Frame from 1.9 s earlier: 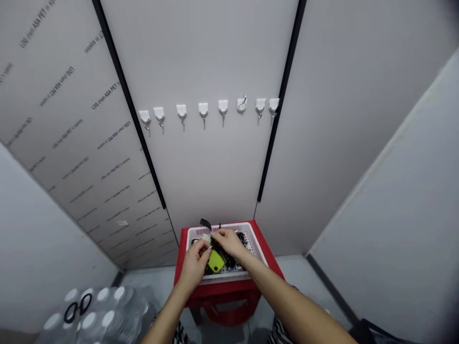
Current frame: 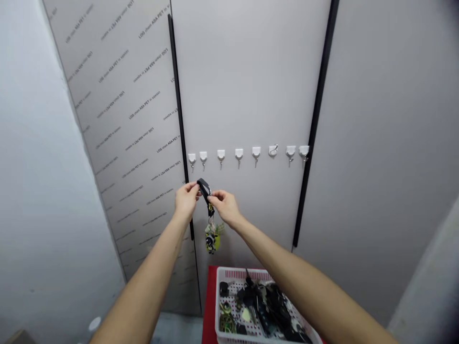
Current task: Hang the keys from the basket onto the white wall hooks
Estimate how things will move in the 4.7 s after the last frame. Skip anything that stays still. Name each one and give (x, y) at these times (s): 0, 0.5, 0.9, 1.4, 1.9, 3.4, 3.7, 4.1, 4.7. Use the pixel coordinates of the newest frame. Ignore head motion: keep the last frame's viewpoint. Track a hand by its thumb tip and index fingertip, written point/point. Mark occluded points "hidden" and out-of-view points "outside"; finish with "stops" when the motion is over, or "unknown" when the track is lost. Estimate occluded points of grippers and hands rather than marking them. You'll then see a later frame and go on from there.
lanyard keychain with neon green tag: (212, 229) (190, 204) (193, 206) (198, 208) stops
black car fob on braided strap: hidden hidden hidden hidden hidden (257, 300) (257, 286) (247, 281) (239, 263)
left hand: (200, 185)/(201, 183) (184, 166)/(185, 166) (189, 170)/(189, 169) (221, 261)/(223, 255) (238, 298)/(240, 295) (238, 290)/(242, 284) (248, 277)/(256, 289) (244, 263)/(245, 262) (240, 252)/(240, 247)
right hand: (209, 198)/(207, 199) (191, 175)/(190, 179) (193, 179)/(192, 183) (234, 262)/(229, 262) (263, 303)/(261, 293) (264, 314)/(263, 306) (261, 287)/(262, 286) (259, 297)/(261, 295) (235, 235)/(232, 235)

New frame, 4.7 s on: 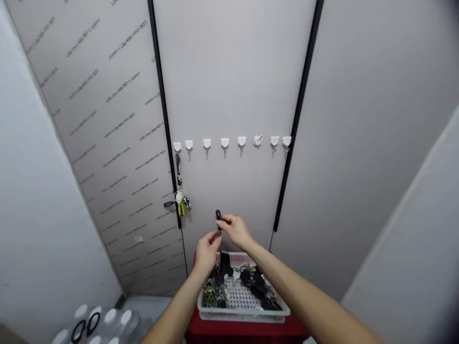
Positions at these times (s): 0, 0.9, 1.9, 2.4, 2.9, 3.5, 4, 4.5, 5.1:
black car fob on braided strap: (222, 247) (192, 186) (192, 182) stops
black keys on silver clip: hidden hidden hidden (230, 273) (238, 268) (232, 262) (217, 201) (207, 167) (208, 172)
left hand: (222, 237)/(223, 232) (191, 175)/(191, 173) (214, 275)/(218, 267) (223, 264)/(225, 263) (230, 267)/(233, 267) (229, 245)/(229, 250) (215, 203)/(216, 201) (207, 168)/(205, 165) (226, 268)/(228, 259)
right hand: (217, 221)/(215, 222) (187, 162)/(191, 165) (241, 278)/(237, 274) (238, 279)/(233, 266) (240, 262)/(238, 259) (233, 255)/(228, 251) (216, 193)/(213, 197) (207, 157)/(205, 163) (243, 255)/(238, 255)

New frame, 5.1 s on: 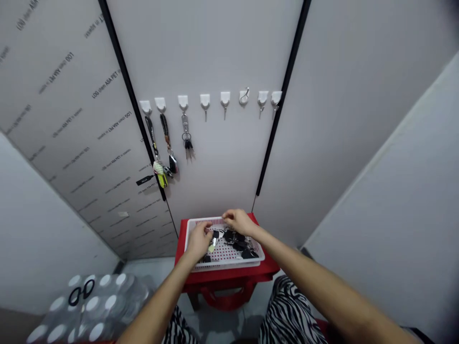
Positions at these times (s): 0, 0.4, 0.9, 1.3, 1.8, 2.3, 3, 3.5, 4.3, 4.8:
metal key bunch on silver clip: hidden hidden hidden hidden hidden (235, 237) (229, 225) (212, 187) (205, 138) (205, 138)
left hand: (210, 231)/(212, 223) (215, 241)/(217, 229) (214, 233)/(214, 231) (208, 221)/(210, 222) (209, 228)/(210, 224) (231, 246)/(233, 239) (225, 216)/(228, 212) (209, 170)/(209, 167) (208, 168)/(207, 160) (223, 246)/(227, 241)
right hand: (226, 218)/(221, 219) (235, 234)/(230, 230) (229, 238)/(223, 229) (221, 232)/(219, 236) (236, 223)/(231, 222) (247, 243)/(242, 239) (230, 217)/(225, 216) (212, 171)/(210, 172) (212, 143)/(212, 142) (237, 243)/(230, 237)

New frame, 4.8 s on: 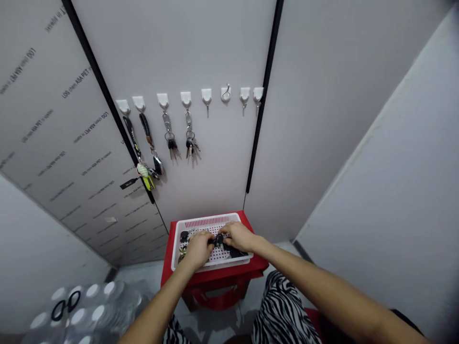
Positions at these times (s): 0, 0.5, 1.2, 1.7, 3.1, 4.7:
small ring of black-headed keys: (217, 240) (213, 233) (210, 166) (207, 121) (209, 125) (209, 125)
thick bunch of black-headed keys: hidden hidden (228, 241) (228, 241) (227, 230) (226, 120)
left hand: (212, 247)/(216, 241) (207, 226)/(208, 229) (206, 153)/(207, 155) (203, 124)/(207, 115) (222, 232)/(226, 226) (223, 132)/(228, 122)
right hand: (226, 243)/(219, 237) (220, 229)/(219, 232) (211, 153)/(210, 156) (209, 106)/(209, 111) (227, 224)/(226, 226) (231, 109)/(227, 112)

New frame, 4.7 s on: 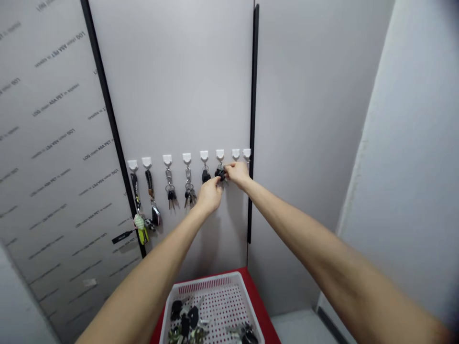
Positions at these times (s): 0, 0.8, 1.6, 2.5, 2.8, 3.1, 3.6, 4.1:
black and silver keys on ring: (246, 334) (240, 333) (229, 232) (237, 175) stops
black-headed keys on ring: hidden hidden hidden hidden (188, 318) (183, 319) (210, 271) (251, 185)
left hand: (219, 188)/(222, 178) (225, 334)/(233, 334) (230, 238)/(230, 227) (212, 245)/(215, 235) (178, 308)/(184, 297) (173, 309)/(181, 300) (203, 280)/(208, 269) (250, 197)/(250, 184)
right hand: (225, 166)/(222, 168) outside/(239, 339) (231, 222)/(232, 224) (241, 186)/(240, 181) (208, 288)/(203, 290) (187, 318)/(186, 321) (212, 264)/(211, 269) (253, 176)/(252, 179)

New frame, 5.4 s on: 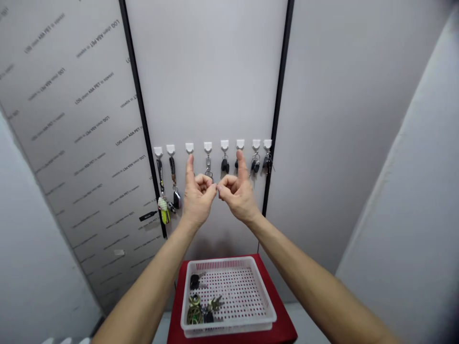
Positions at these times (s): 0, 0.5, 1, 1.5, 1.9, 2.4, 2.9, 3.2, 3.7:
lanyard keychain with neon green tag: (162, 203) (158, 189) (157, 192) (195, 234) (211, 274) stops
black car fob on braided strap: (175, 188) (172, 184) (157, 171) (192, 231) (241, 274) stops
black keys on silver clip: (191, 175) (191, 175) (193, 157) (205, 212) (232, 268) (232, 268) (232, 268) hidden hidden
metal key bunch on silver clip: (209, 168) (209, 168) (209, 168) (209, 168) (209, 168) (211, 170) (213, 203) (233, 278) hidden
small ring of black-headed keys: (225, 166) (225, 166) (225, 166) (225, 166) (225, 166) (231, 157) (232, 151) (221, 139) (237, 266)
left hand: (215, 184)/(190, 155) (174, 183)/(152, 175) (155, 162)/(156, 157) (201, 210)/(203, 205) (216, 233)/(215, 229) (207, 161)/(211, 163) (218, 190)/(223, 193) (231, 269)/(235, 276) (230, 204)/(229, 204)
right hand: (218, 185)/(239, 152) (195, 181)/(197, 175) (195, 151)/(193, 155) (204, 211)/(202, 216) (226, 227)/(223, 232) (230, 155)/(228, 154) (233, 152)/(228, 147) (222, 142)/(217, 144) (252, 183)/(250, 177)

